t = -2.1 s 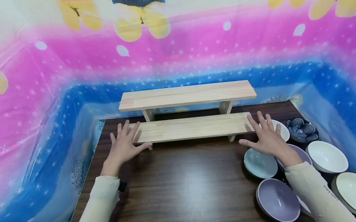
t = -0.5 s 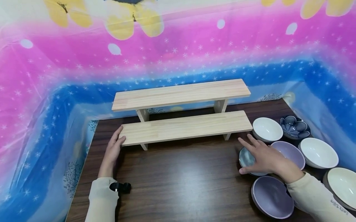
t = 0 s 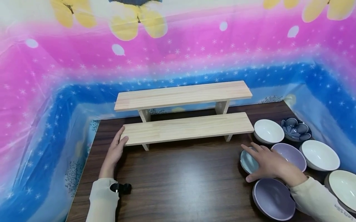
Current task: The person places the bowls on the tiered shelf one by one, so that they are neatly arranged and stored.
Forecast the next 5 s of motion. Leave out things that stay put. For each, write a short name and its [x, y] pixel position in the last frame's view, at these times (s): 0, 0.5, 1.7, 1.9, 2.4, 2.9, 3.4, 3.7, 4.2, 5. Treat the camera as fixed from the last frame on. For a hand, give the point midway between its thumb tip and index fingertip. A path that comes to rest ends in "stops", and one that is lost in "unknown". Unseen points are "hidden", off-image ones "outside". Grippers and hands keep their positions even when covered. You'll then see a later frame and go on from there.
light blue bowl with dark rim: [256, 162] [256, 161] [251, 157] [249, 156] [242, 149] [229, 144] [218, 138] [212, 134] [200, 127] [176, 117]
right hand: [237, 159] [238, 161] [234, 154] [233, 153] [225, 147] [215, 143] [206, 136] [201, 133] [189, 127] [167, 117]

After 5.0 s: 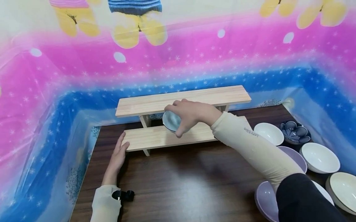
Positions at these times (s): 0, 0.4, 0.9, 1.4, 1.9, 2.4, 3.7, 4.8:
light blue bowl with dark rim: [177, 121] [163, 118] [153, 113] [147, 105] [145, 103] [142, 99] [137, 99] [137, 97]
right hand: [168, 122] [154, 119] [144, 113] [136, 106] [135, 104] [131, 100] [126, 98] unknown

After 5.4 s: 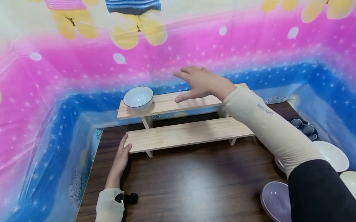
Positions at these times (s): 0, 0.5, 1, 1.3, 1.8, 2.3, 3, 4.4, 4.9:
right hand: [171, 88] [186, 95] [202, 103] [212, 111] [230, 122] [239, 132] [248, 147] [255, 169] [257, 175]

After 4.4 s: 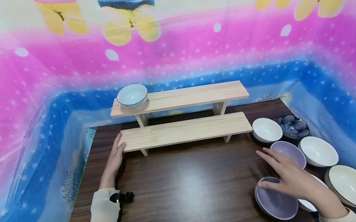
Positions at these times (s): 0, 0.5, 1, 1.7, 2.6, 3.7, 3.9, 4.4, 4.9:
purple bowl: [276, 199] [276, 199] [276, 199] [276, 199] [276, 199] [272, 195] [270, 192] [267, 185] [265, 178]
right hand: [249, 165] [251, 171] [252, 176] [250, 183] [253, 193] [250, 189] [249, 187] [247, 181] [245, 176]

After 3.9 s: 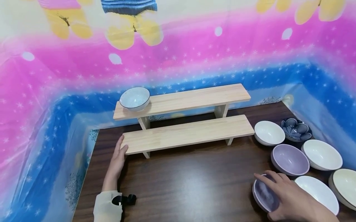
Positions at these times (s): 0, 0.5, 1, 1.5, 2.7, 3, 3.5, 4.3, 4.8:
purple bowl: [273, 195] [269, 188] [267, 181] [261, 174] [228, 151] [221, 144] [213, 130] [197, 114] [189, 105]
right hand: [251, 191] [249, 184] [247, 179] [242, 173] [214, 150] [208, 144] [200, 131] [184, 115] [176, 105]

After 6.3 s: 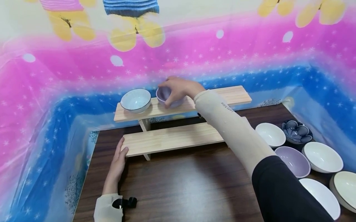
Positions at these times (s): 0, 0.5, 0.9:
right hand: [159, 97] [166, 94] [188, 97]

